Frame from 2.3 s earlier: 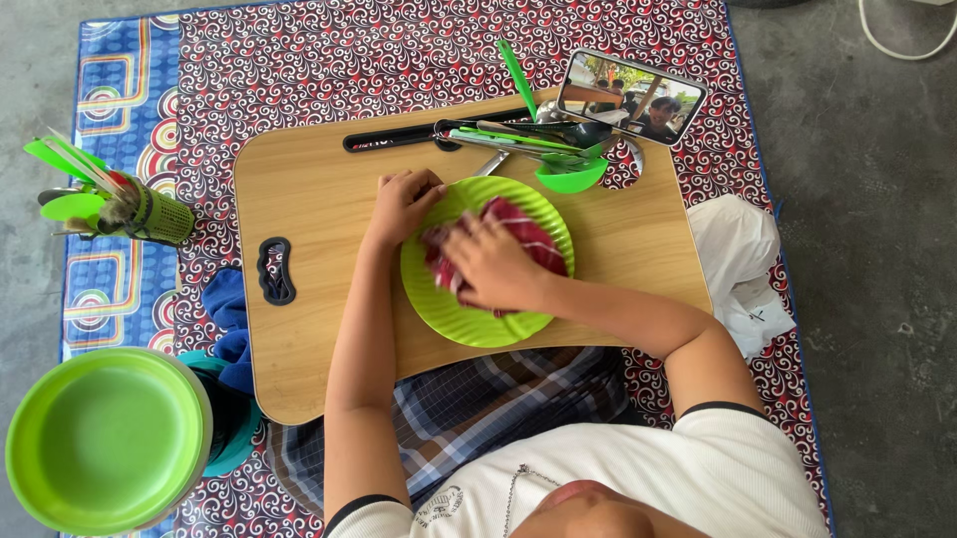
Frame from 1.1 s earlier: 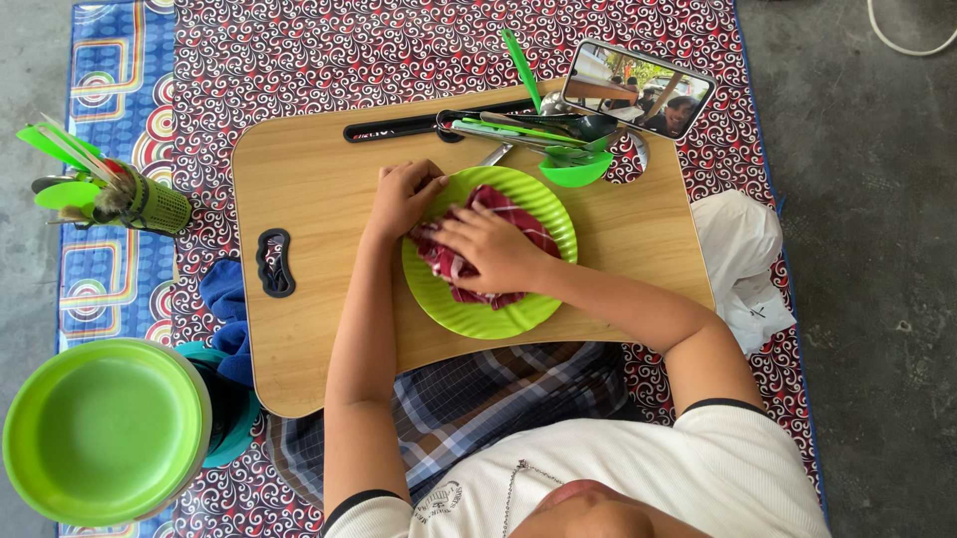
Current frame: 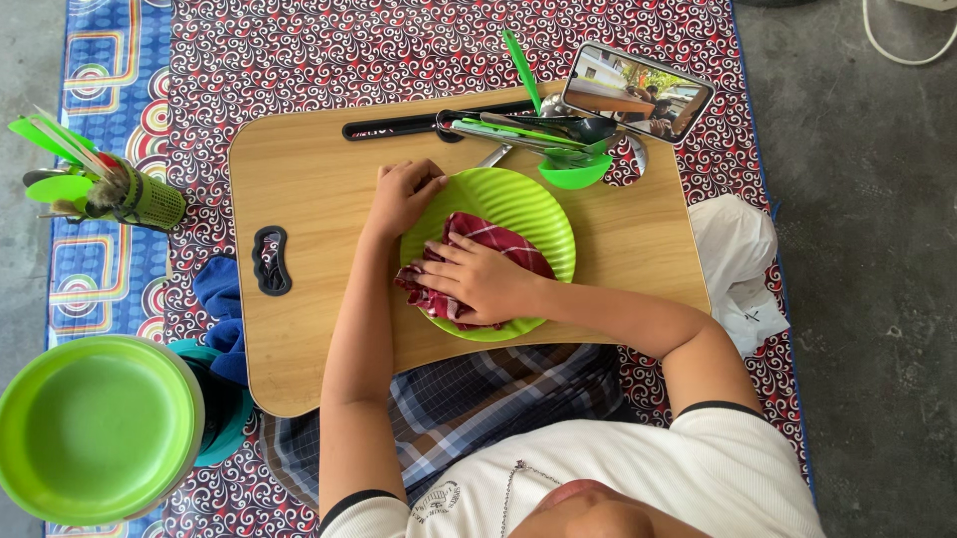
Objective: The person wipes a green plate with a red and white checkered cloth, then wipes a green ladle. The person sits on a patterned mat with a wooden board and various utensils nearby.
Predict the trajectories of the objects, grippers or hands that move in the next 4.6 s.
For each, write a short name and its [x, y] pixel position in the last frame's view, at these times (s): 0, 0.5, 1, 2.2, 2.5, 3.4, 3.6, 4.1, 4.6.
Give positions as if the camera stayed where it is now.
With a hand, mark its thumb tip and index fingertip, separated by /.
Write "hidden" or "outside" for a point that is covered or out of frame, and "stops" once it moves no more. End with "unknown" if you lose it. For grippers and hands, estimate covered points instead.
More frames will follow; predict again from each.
red and white checkered cloth: [477, 269] [484, 250] [483, 249] [501, 225] [500, 225] [498, 226] [494, 235] [500, 225] [492, 237]
right hand: [454, 315]/[420, 276] [455, 288]/[425, 243] [454, 287]/[425, 243] [460, 251]/[446, 201] [458, 255]/[446, 199] [459, 260]/[447, 212] [458, 279]/[435, 238] [458, 256]/[448, 220] [454, 272]/[439, 236]

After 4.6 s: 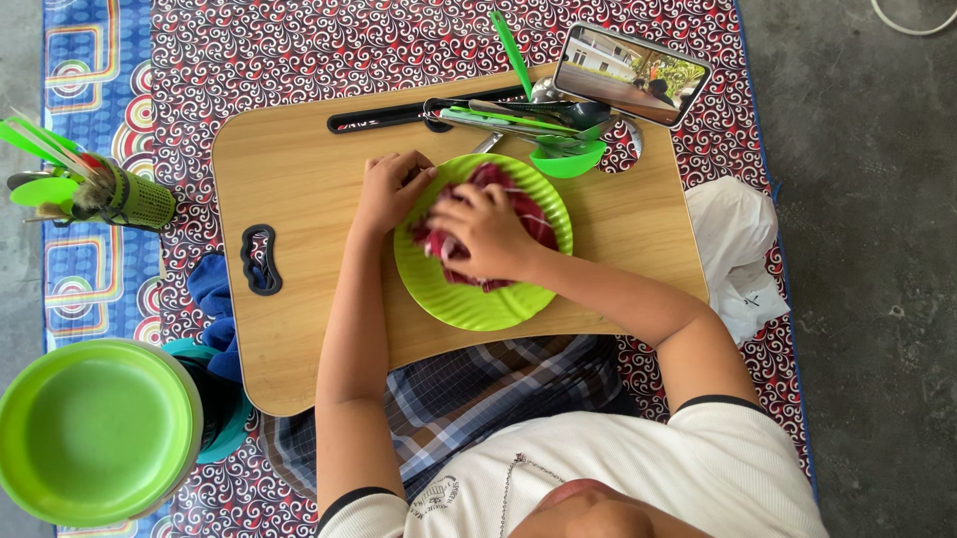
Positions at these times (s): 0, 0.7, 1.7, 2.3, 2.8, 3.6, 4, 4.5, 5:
red and white checkered cloth: [486, 227] [483, 258] [489, 273] [478, 268] [503, 230] [467, 288] [516, 252] [489, 250] [489, 314]
right hand: [448, 264]/[432, 229] [456, 310]/[435, 286] [460, 320]/[449, 299] [450, 318]/[415, 285] [457, 248]/[457, 193] [439, 320]/[415, 292] [475, 258]/[476, 231] [449, 275]/[438, 233] [459, 349]/[436, 313]

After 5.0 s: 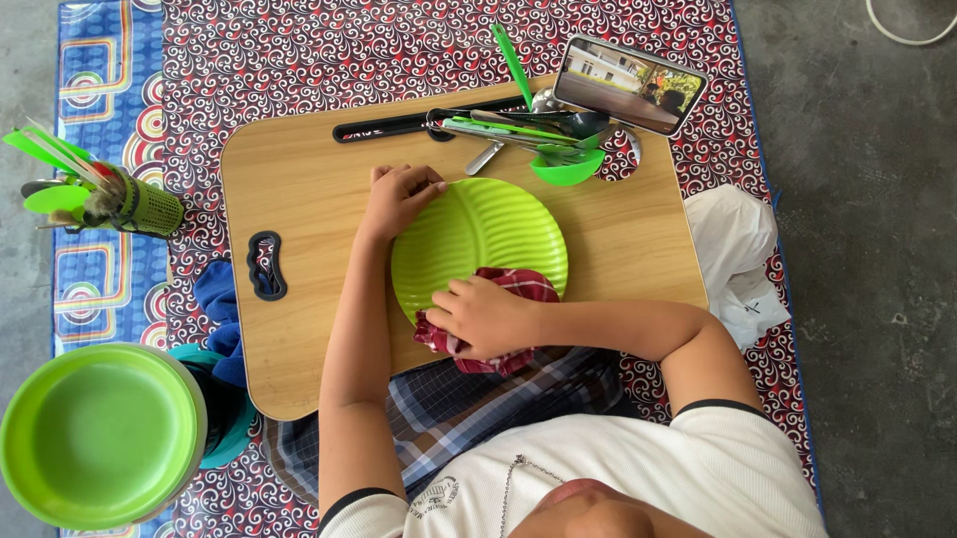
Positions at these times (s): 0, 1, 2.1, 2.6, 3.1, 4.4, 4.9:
green ribbed plastic plate: [478, 265] [486, 261] [489, 252] [492, 251] [487, 256] [481, 271] [481, 270]
red and white checkered cloth: [490, 318] [497, 244] [476, 264] [484, 254] [501, 230] [466, 221] [462, 300]
right hand: [460, 353]/[438, 317] [455, 255]/[451, 222] [448, 298]/[424, 283] [456, 290]/[435, 261] [456, 263]/[449, 229] [476, 213]/[474, 191] [474, 368]/[417, 320]

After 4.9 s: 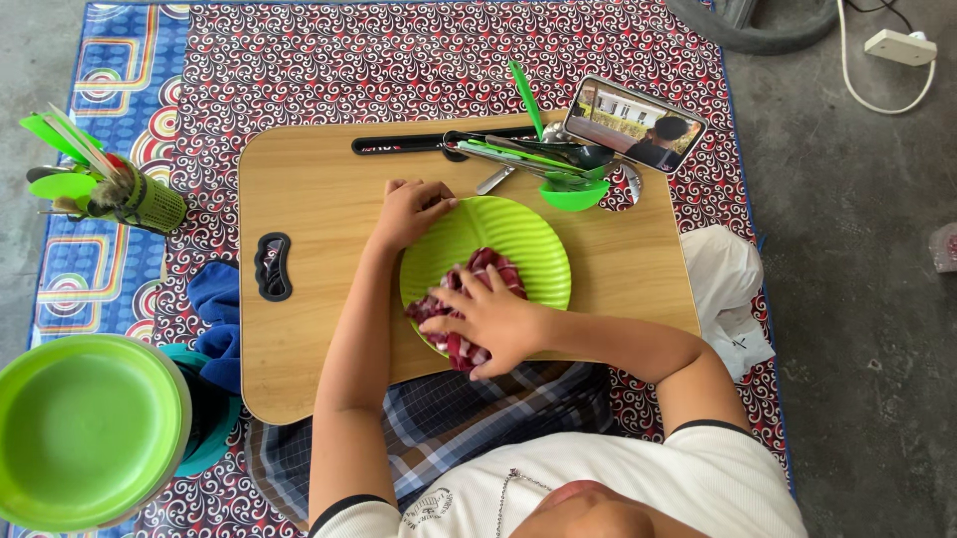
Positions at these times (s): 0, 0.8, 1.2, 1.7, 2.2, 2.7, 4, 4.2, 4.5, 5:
green ribbed plastic plate: [484, 281] [489, 271] [486, 274] [493, 265] stops
red and white checkered cloth: [468, 306] [532, 274] [481, 318] [516, 243] [494, 292] [470, 244] [486, 261] [486, 261] [486, 261] [476, 262]
right hand: [476, 374]/[424, 322] [502, 286]/[499, 256] [450, 326]/[443, 284] [476, 239]/[483, 204] [525, 341]/[449, 274] [461, 263]/[452, 223] [631, 108]/[652, 94] [625, 116]/[654, 89] [520, 173]/[543, 123] [461, 302]/[429, 274]

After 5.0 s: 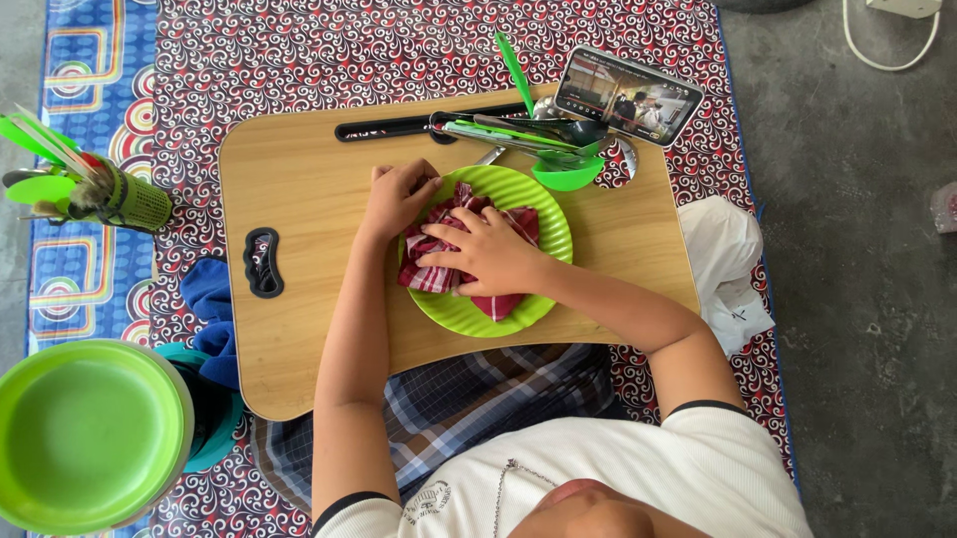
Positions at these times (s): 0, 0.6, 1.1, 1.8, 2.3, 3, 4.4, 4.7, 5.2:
green ribbed plastic plate: [487, 251] [487, 249] [481, 260] [480, 259] [479, 262] [475, 261] [410, 280] [453, 295] [481, 287]
red and white checkered cloth: [471, 250] [493, 258] [485, 223] [487, 231] [506, 299] [513, 321] [663, 379] [664, 328] [653, 313]
left hand: [439, 181]/[431, 184] [438, 180]/[430, 182] [438, 185]/[436, 184] [438, 185]/[436, 184] [439, 184]/[435, 185] [438, 189]/[432, 190] [344, 318]/[338, 308] [448, 362]/[453, 356] [498, 366]/[514, 356]
right hand: [458, 292]/[423, 265] [458, 276]/[451, 241] [451, 250]/[442, 217] [460, 249]/[443, 222] [476, 308]/[462, 296] [520, 380]/[492, 390] [657, 436]/[762, 438] [689, 363]/[744, 328] [667, 328]/[691, 292]

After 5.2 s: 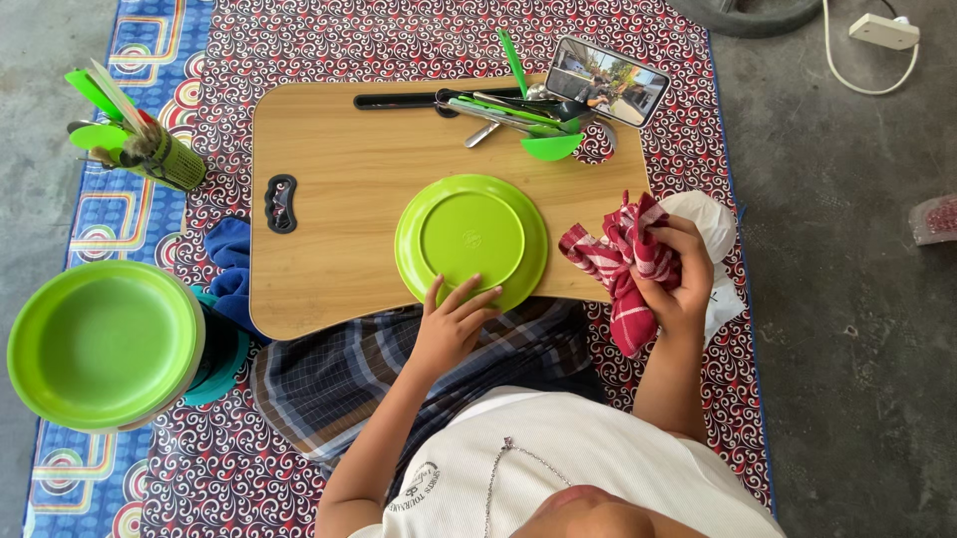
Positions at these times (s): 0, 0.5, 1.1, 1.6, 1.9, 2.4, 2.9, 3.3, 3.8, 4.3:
green ribbed plastic plate: [471, 245] [461, 215] [459, 215] [457, 213] [458, 214] [472, 226] [466, 236] [469, 238] [463, 230] [471, 234]
red and white checkered cloth: [625, 267] [597, 259] [514, 199] [462, 180] [441, 203] [550, 226] [467, 193] [520, 246] [527, 201] [466, 228]
left hand: [481, 323]/[497, 312] [473, 289]/[460, 258] [453, 267]/[401, 229] [461, 276]/[399, 231] [461, 284]/[396, 241] [470, 297]/[410, 233] [461, 307]/[398, 242] [461, 308]/[399, 241] [464, 303]/[397, 240] [459, 308]/[403, 248]
right hand: [630, 265]/[652, 231] [598, 251]/[612, 219] [487, 184]/[488, 160] [417, 190]/[415, 166] [395, 244]/[396, 217] [507, 227]/[507, 203] [419, 216]/[416, 198] [486, 292]/[484, 282] [475, 195]/[475, 169] [421, 265]/[416, 239]

